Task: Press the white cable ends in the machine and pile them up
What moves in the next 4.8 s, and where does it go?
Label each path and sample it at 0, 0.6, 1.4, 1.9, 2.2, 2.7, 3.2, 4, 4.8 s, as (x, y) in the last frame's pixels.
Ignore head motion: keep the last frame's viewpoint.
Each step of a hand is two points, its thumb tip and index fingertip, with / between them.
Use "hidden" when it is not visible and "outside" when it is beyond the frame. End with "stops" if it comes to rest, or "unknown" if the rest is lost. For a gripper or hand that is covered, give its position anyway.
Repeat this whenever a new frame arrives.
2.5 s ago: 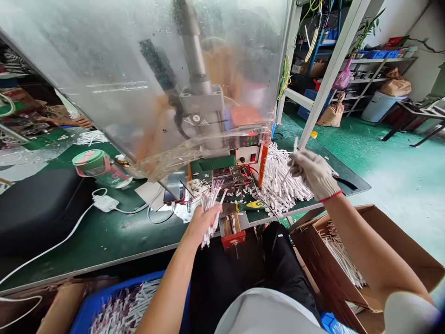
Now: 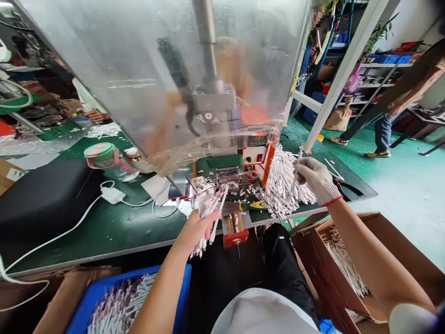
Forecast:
bunch of white cables: (207, 218) (184, 257) (214, 234) (201, 218) (229, 206) (208, 222) (188, 249) (214, 222) (196, 229)
short white cable: (219, 213) (195, 244) hidden hidden hidden hidden hidden hidden hidden
short white cable: (298, 167) (239, 209) (235, 206) (235, 206) (239, 214) (221, 217) (199, 243) hidden hidden
short white cable: hidden hidden hidden hidden hidden (255, 213) (235, 212) (231, 215) hidden
left hand: (221, 211)/(219, 221) (199, 240)/(201, 250) (220, 244)/(211, 257) (219, 218)/(209, 223) (237, 205)/(232, 213) (222, 213)/(220, 224) (203, 234)/(203, 245) (227, 224)/(224, 225) (212, 219)/(212, 229)
right hand: (293, 168)/(294, 171) (232, 192)/(235, 201) (236, 234)/(238, 232) (282, 176)/(281, 178) (271, 165)/(277, 165) (251, 200)/(256, 208) (232, 196)/(235, 203) (231, 216)/(236, 225) (237, 199)/(243, 206)

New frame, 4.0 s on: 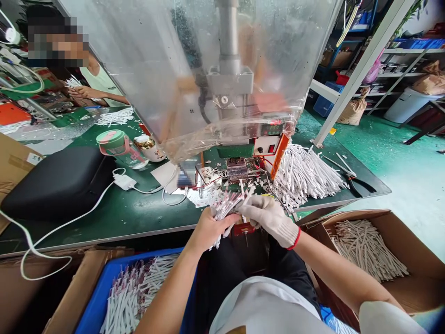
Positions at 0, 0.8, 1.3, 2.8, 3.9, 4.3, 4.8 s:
bunch of white cables: (224, 212) (206, 218) (188, 247) (152, 249) (214, 284) (211, 323) outside
left hand: (237, 214)/(233, 215) (221, 209)/(221, 219) (203, 232)/(205, 243) (189, 243)/(181, 256) (228, 272)/(231, 273) (230, 316)/(229, 333) outside
right hand: (241, 206)/(246, 215) (246, 190)/(252, 197) (241, 188)/(246, 193) (285, 203)/(289, 211) (225, 264)/(235, 275) (226, 277)/(235, 281) (240, 291)/(243, 282)

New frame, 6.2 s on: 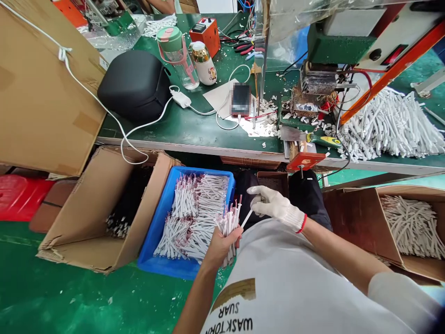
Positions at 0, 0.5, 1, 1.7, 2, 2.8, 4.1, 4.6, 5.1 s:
bunch of white cables: (229, 230) (239, 235) (246, 236) (247, 234) (247, 235) (243, 242) (201, 249) (179, 219) (188, 228)
left hand: (241, 228)/(239, 237) (252, 232)/(247, 249) (260, 230)/(253, 248) (258, 228)/(251, 236) (258, 228)/(251, 237) (251, 233)/(247, 237) (200, 231)/(203, 232) (179, 206)/(183, 206) (199, 208)/(202, 207)
right hand: (255, 209)/(250, 193) (277, 187)/(273, 185) (278, 209)/(270, 202) (266, 209)/(262, 207) (266, 210)/(265, 209) (261, 212)/(255, 207) (258, 204)/(260, 210) (260, 203)/(263, 211) (270, 201)/(267, 201)

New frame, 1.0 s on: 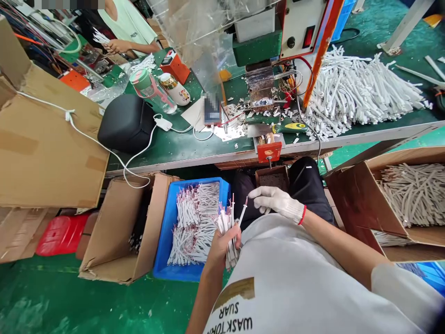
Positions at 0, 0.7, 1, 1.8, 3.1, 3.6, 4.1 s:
bunch of white cables: (227, 232) (233, 231) (232, 232) (230, 239) (197, 251) (180, 228) (189, 235)
left hand: (239, 225)/(236, 242) (241, 223)/(238, 232) (241, 223)/(238, 233) (235, 229)/(235, 234) (194, 235)/(197, 235) (177, 216)/(182, 216) (197, 216)/(201, 214)
right hand: (256, 202)/(250, 198) (243, 205)/(242, 203) (245, 205)/(246, 205) (240, 208)/(237, 204) (248, 201)/(251, 207) (250, 200)/(254, 207) (258, 197)/(257, 197)

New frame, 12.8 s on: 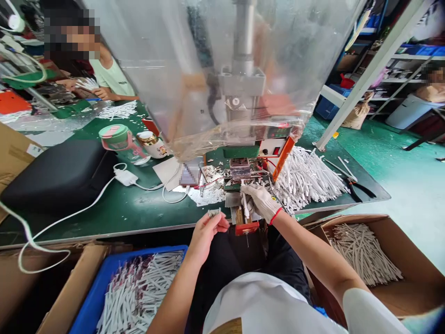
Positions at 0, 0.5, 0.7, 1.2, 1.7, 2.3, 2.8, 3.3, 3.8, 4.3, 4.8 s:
short white cable: (245, 203) (247, 202) (247, 200) (242, 200) (213, 227) (215, 228) (252, 237) (235, 193) (218, 207) (196, 223) (224, 218)
short white cable: hidden hidden hidden (301, 203) (246, 205) (247, 204) (250, 199) (250, 199) (220, 206) (209, 228) (241, 224)
short white cable: hidden hidden hidden hidden hidden hidden hidden hidden (257, 204) (243, 203) (246, 198)
left hand: (222, 214)/(224, 217) (244, 201)/(238, 205) (248, 197)/(243, 202) (245, 193)/(241, 202) (216, 218)/(215, 228) (220, 223)/(221, 224) (239, 238)/(238, 237) (248, 196)/(240, 204) (223, 200)/(218, 215) (214, 218)/(214, 230) (238, 226)/(236, 236)
right hand: (240, 187)/(242, 195) (303, 180)/(303, 180) (314, 161)/(314, 163) (300, 189)/(297, 173) (242, 190)/(245, 195) (243, 185)/(247, 192) (269, 234)/(272, 239) (315, 178)/(317, 180) (253, 192)/(259, 202) (239, 188)/(245, 195) (249, 221)/(251, 228)

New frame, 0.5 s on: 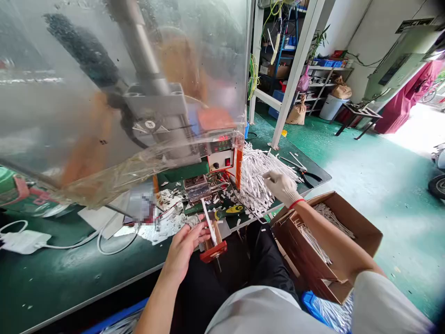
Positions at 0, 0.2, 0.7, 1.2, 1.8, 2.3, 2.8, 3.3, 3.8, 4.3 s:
short white cable: (209, 223) (209, 221) (201, 224) (170, 269) (172, 270) (213, 267) (194, 218) (173, 241) (144, 275) (180, 255)
short white cable: hidden hidden (259, 209) (211, 225) (211, 224) (209, 220) (209, 220) (170, 243) (160, 275) (197, 256)
short white cable: hidden hidden hidden hidden hidden hidden hidden (217, 224) (206, 225) (201, 223)
left hand: (204, 224)/(200, 229) (208, 218)/(207, 223) (203, 214)/(203, 225) (171, 258)/(174, 268) (176, 262)/(181, 260) (199, 274)/(201, 270) (209, 216)/(202, 228) (175, 233)/(173, 252) (168, 258)/(172, 272) (197, 260)/(198, 269)
right hand: (263, 182)/(263, 182) (268, 162)/(269, 164) (255, 196)/(251, 180) (203, 210)/(207, 215) (202, 205)/(209, 211) (229, 257)/(235, 261) (274, 177)/(277, 178) (212, 211)/(222, 220) (199, 209)/(207, 215) (206, 250)/(212, 255)

